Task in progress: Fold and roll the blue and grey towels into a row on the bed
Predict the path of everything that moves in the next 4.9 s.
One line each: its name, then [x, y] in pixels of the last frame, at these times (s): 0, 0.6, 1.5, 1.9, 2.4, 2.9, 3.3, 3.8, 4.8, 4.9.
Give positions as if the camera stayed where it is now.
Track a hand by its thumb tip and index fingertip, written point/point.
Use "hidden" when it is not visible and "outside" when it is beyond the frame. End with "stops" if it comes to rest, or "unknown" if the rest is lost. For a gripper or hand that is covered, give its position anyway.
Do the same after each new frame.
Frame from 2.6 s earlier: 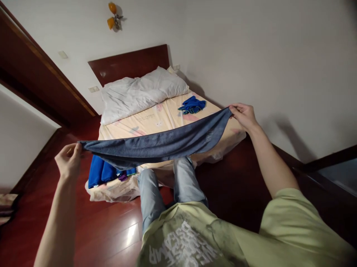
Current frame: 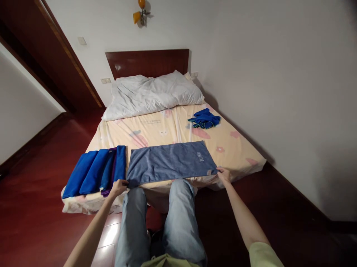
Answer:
grey-blue towel: [171, 162] [173, 162] [174, 162] [172, 158] [167, 156] [166, 155] [171, 154] [173, 157] stops
left hand: [124, 188]/[130, 185] [135, 156]/[137, 156] [139, 144]/[135, 145] [138, 142]/[135, 143] [152, 149]/[148, 144] unknown
right hand: [218, 172]/[216, 170] [205, 149]/[205, 147] [205, 138]/[208, 138] unknown

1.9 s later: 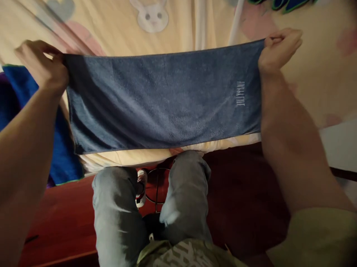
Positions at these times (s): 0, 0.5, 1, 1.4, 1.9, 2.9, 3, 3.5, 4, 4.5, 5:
grey-blue towel: [167, 101] [158, 102] [157, 99] [168, 101] [173, 110] [173, 110] [173, 110] [173, 110] [173, 110] [170, 106] [162, 108]
left hand: [62, 55]/[59, 58] [117, 84]/[101, 64] unknown

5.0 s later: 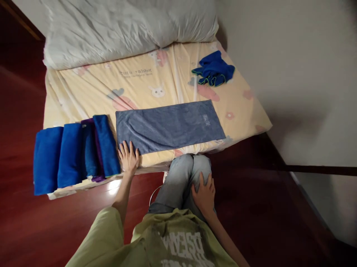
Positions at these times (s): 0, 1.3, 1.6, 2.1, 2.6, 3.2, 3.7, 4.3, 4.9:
grey-blue towel: [168, 128] [171, 126] [171, 125] [177, 124] [221, 68] [231, 141] [188, 237] [145, 144] [146, 138]
left hand: [138, 150]/[130, 142] [170, 107]/[169, 107] [169, 101]/[168, 99] [175, 76]/[168, 80] unknown
right hand: [195, 184]/[202, 173] [176, 146]/[177, 149] [177, 147]/[180, 153] [195, 147]/[198, 152] outside unknown

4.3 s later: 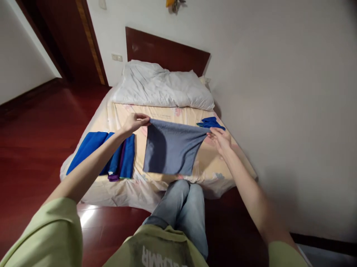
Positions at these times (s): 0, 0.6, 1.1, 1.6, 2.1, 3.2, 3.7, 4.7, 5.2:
grey-blue towel: [173, 147] [161, 154] [162, 156] [163, 158] [163, 158] [161, 160] [161, 160] [161, 155] [161, 155]
left hand: [153, 118]/[149, 120] [143, 169]/[142, 167] [139, 169]/[137, 170] [140, 174]/[139, 172] [143, 171]/[141, 173] unknown
right hand: [208, 127]/[213, 129] [179, 169]/[182, 170] [183, 173]/[183, 174] [186, 175]/[185, 176] [187, 173]/[187, 173] [183, 174]/[182, 174] [183, 173]/[183, 173] [177, 175]/[174, 170] [177, 174]/[175, 169]

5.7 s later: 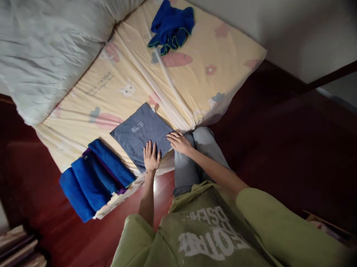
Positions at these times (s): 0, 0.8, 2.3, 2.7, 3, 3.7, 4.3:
left hand: [160, 151]/[155, 141] [149, 171]/[146, 162] [132, 166]/[136, 166] [131, 166]/[132, 164] [131, 165]/[131, 162] [132, 168]/[132, 165] [134, 166]/[135, 164]
right hand: [171, 142]/[165, 139] [177, 146]/[168, 142] [172, 133]/[174, 130] stops

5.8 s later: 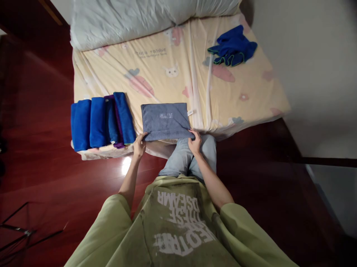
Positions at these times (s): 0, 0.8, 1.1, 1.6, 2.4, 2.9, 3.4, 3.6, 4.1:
left hand: [143, 141]/[148, 133] [142, 128]/[141, 125] [142, 128]/[141, 125] [142, 131]/[141, 128] [149, 137]/[149, 127] [143, 130]/[141, 126] stops
right hand: [191, 138]/[188, 131] [189, 126]/[188, 128] [189, 127]/[189, 127] [188, 130]/[189, 129] [186, 135]/[183, 127] [188, 130]/[188, 126] [188, 127]/[191, 125] stops

